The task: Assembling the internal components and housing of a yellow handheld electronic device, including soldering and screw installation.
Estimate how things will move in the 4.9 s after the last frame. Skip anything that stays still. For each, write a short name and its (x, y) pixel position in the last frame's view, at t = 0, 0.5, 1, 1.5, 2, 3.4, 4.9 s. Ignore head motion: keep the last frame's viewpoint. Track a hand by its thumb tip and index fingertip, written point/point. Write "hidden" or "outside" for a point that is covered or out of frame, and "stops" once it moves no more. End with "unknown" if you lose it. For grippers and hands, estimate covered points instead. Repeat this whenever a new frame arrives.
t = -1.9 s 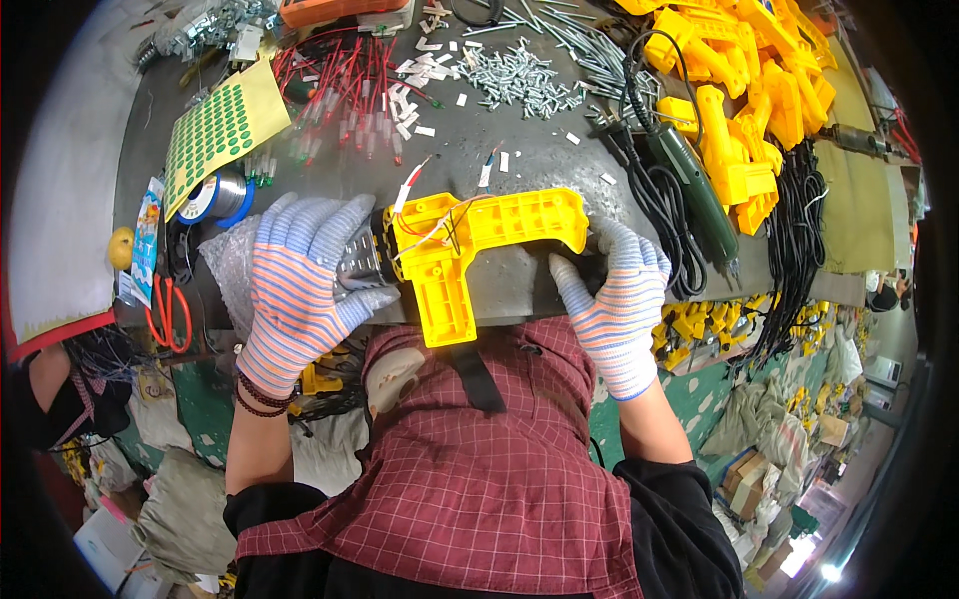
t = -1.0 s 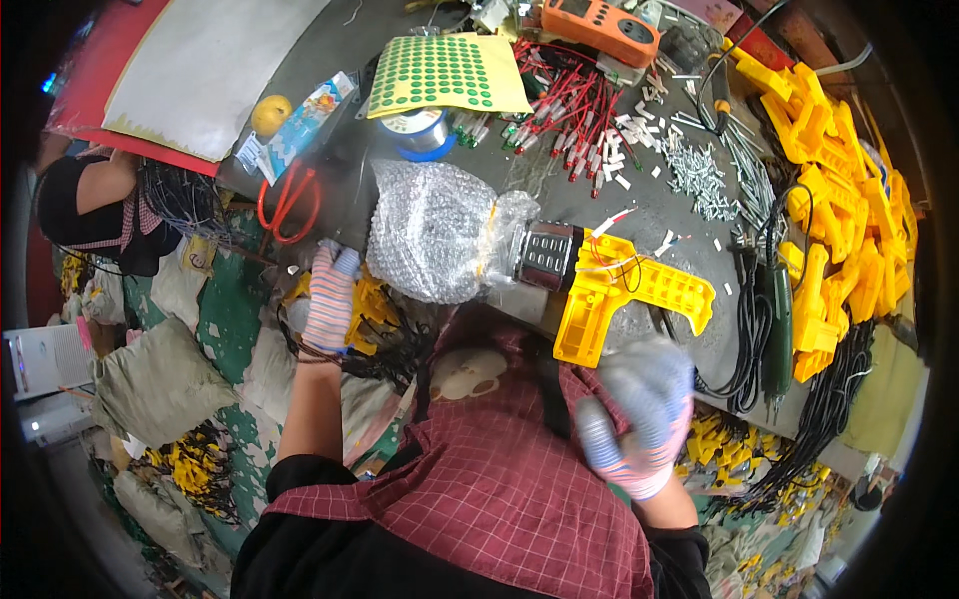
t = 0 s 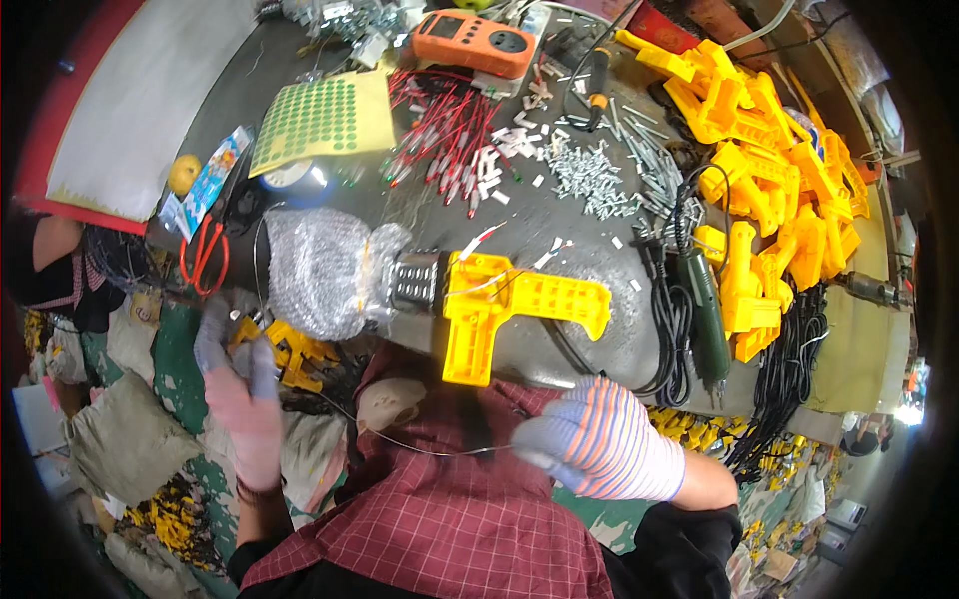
strand of solder wire: (342, 412) (367, 313) (437, 242) (468, 243) (473, 244) (502, 238) (545, 256)
black and orange soldering iron: (598, 82) (598, 82) (674, 219) (647, 245) (646, 247) (702, 260) (696, 280)
left hand: (255, 341)/(221, 306) (356, 328)/(355, 317) (413, 261)/(410, 253) (443, 266)/(440, 250) (441, 258)/(442, 244) (473, 248)/(471, 231) (523, 263)/(526, 246)
right hand: (532, 455)/(530, 442) (625, 129)/(633, 86) (718, 211)/(713, 204) (689, 243)/(687, 234) (688, 242)/(688, 232) (756, 256)/(752, 250) (737, 274)/(740, 267)

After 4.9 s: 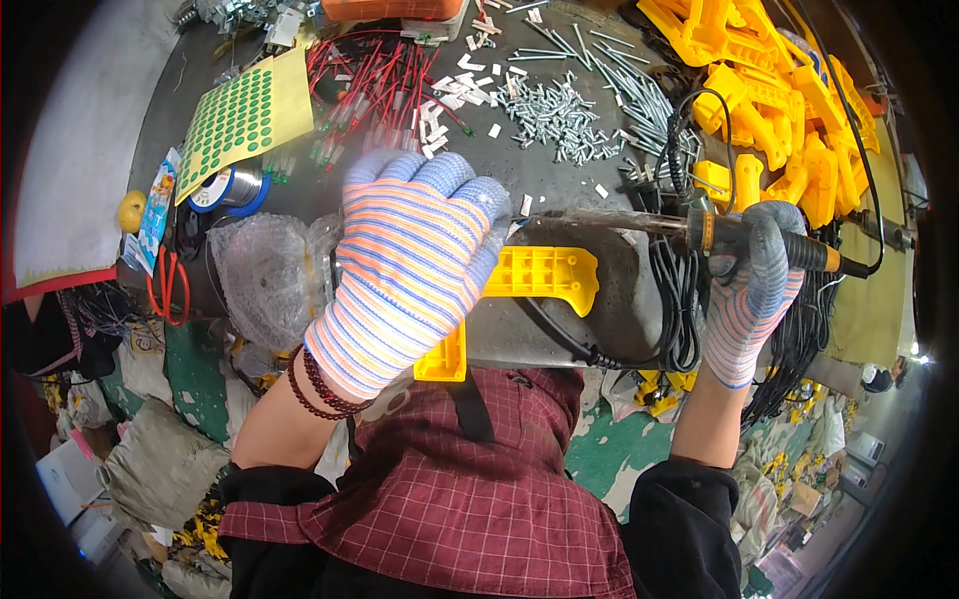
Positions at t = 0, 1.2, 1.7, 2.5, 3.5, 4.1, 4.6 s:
strand of solder wire: (512, 220) (437, 272) (443, 268) (451, 258) (363, 407) (206, 285) (206, 285)
black and orange soldering iron: (704, 231) (645, 247) (644, 251) (649, 253) (716, 231) outside (525, 21)
left hand: (487, 231)/(487, 210) (410, 276)/(407, 254) (412, 268)/(414, 248) (417, 263)/(418, 241) (367, 422)/(354, 397) (381, 364)/(376, 352) (466, 278)/(446, 253)
right hand: (753, 224)/(755, 214) (707, 230)/(708, 219) (711, 244)/(711, 224) (707, 250)/(719, 232) (784, 226)/(780, 216) (580, 14)/outside (584, 355)/(598, 335)

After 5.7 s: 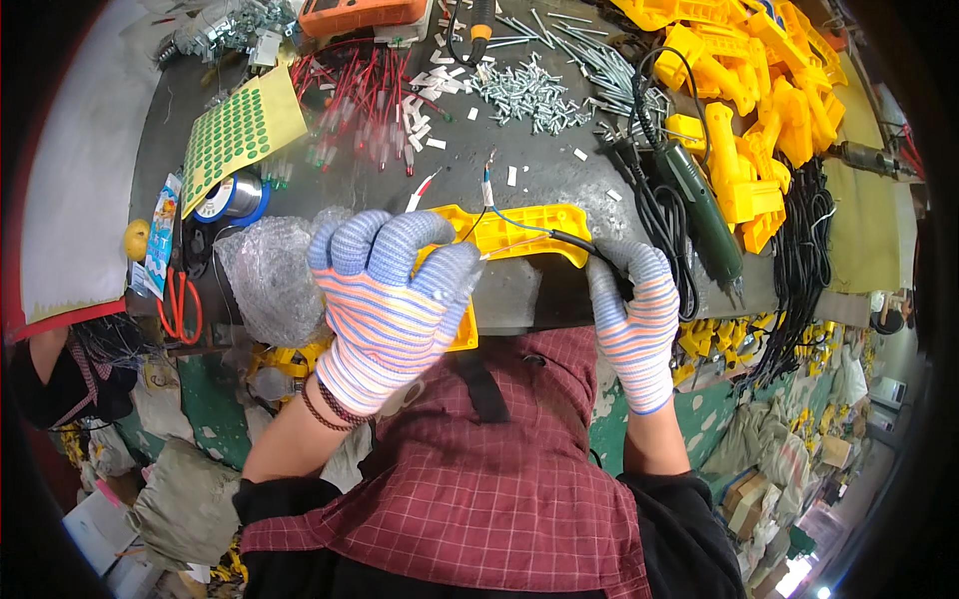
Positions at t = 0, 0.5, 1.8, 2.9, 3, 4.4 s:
black power cord: (614, 262) (626, 300) (625, 286) (604, 291) (617, 275) (610, 235)
left hand: (467, 272)/(470, 257) (476, 277)/(465, 260) (448, 289)/(455, 271) (452, 284)/(442, 270) (450, 284)/(441, 269) (452, 264)/(445, 253)
right hand: (596, 270)/(607, 250) (532, 273)/(498, 247) (498, 285)/(501, 276) (598, 318)/(596, 290) (603, 295)/(602, 266) (582, 239)/(590, 197)

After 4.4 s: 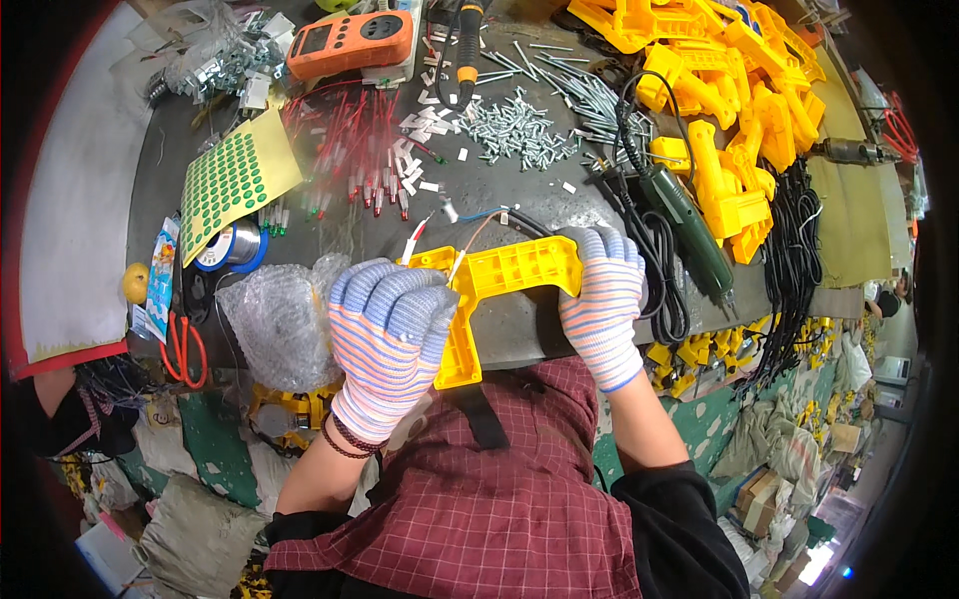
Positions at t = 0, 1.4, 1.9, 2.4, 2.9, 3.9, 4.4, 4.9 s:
yellow heat gun body with bubble-wrapped nozzle: (412, 292) (412, 292) (412, 292) (412, 292) (412, 292) (403, 301) (400, 322) (399, 329)
black power cord: (599, 262) (593, 339) (547, 327) stops
metal thermostat with thin probe: hidden hidden (187, 326) (589, 401) (589, 424) (587, 405) (564, 408) (557, 407)
left hand: (449, 306)/(441, 296) (197, 105)/(192, 103) (224, 365)/(244, 314) (409, 447)/(365, 380) (383, 389)/(404, 370) (376, 343)/(352, 274) (385, 362)/(338, 291) (379, 365)/(347, 303)
right hand: (572, 268)/(577, 227) (600, 336)/(612, 300) (427, 472)/(416, 399) (594, 408)/(566, 362) (556, 442)/(538, 404) (567, 332)/(551, 321) (538, 351)/(521, 341) (536, 355)/(522, 343)

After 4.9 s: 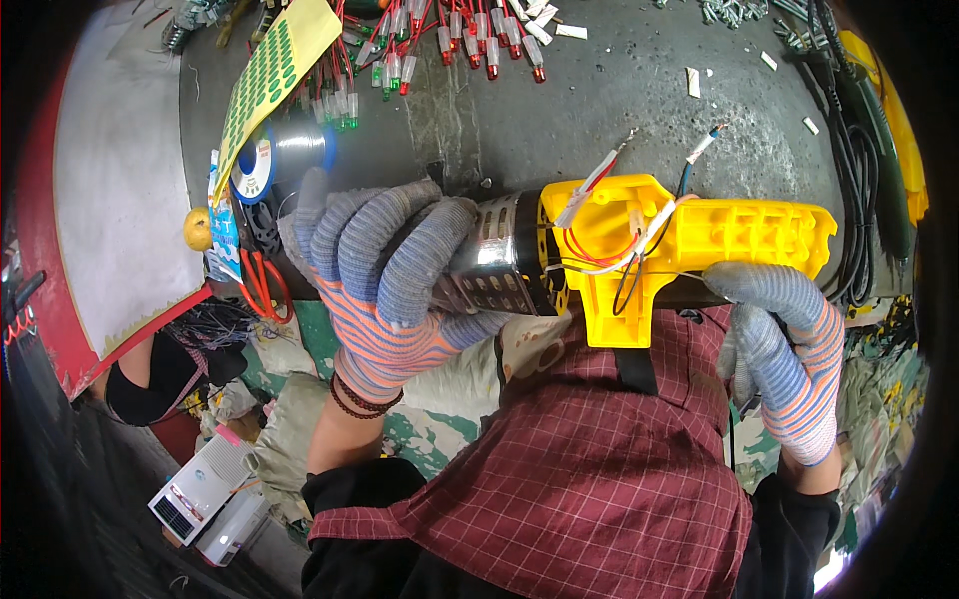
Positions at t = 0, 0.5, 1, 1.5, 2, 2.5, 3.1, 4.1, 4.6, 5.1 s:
yellow heat gun body with bubble-wrapped nozzle: (547, 250) (557, 227) (586, 190) (592, 177) (597, 187) (596, 173) (606, 163) stops
metal thermostat with thin probe: (746, 398) (691, 377) (699, 386) (705, 394) (710, 401) (648, 362) (662, 322) (668, 321) (654, 309) (649, 286)
left hand: (515, 298)/(463, 214) (524, 283)/(472, 182) (576, 264)/(597, 228) (589, 215)/(620, 185) (600, 210)/(614, 169) (594, 196)/(613, 173) (602, 187)/(628, 162) (596, 193)/(622, 164) stops
right hand: (739, 317)/(717, 286) (666, 305)/(635, 261) (686, 263)/(656, 194) (679, 262)/(654, 187) (667, 403)/(675, 295) (617, 350)/(671, 303) (686, 321)/(665, 280) (689, 309)/(671, 278) (692, 317)/(657, 272) (673, 299)/(668, 267)

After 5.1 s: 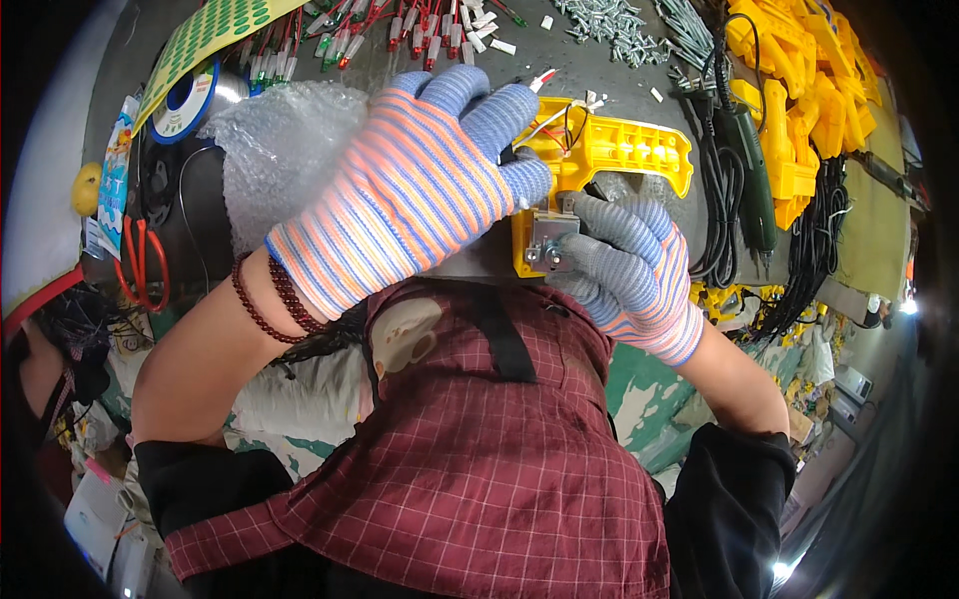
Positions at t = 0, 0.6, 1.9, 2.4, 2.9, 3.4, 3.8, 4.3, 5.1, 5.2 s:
yellow heat gun body with bubble-wrapped nozzle: (506, 156) (488, 147) (504, 171) (504, 171) (504, 171) (504, 171) (487, 104) (497, 124) stops
black power cord: (704, 262) (704, 262) (666, 257) (739, 274) stops
metal thermostat with thin probe: (550, 243) (559, 244) (559, 244) (559, 244) (559, 244) (538, 254) (566, 188) (555, 209) stops
left hand: (488, 181)/(519, 156) (453, 192)/(511, 152) (631, 101)/(613, 74) (625, 108)/(607, 95) (545, 205)/(552, 148) (517, 284)/(540, 254) (549, 217)/(564, 167) (530, 243)/(555, 210) (546, 224)/(544, 176) (545, 224)/(544, 176)
right hand: (555, 278)/(554, 242) (580, 274)/(597, 239) (656, 259)/(666, 244) (614, 200)/(620, 151) (584, 241)/(582, 222) (572, 227)/(568, 208) (581, 166)/(571, 143) (572, 184)/(563, 162) (568, 169)/(553, 150) (566, 171)/(550, 151)

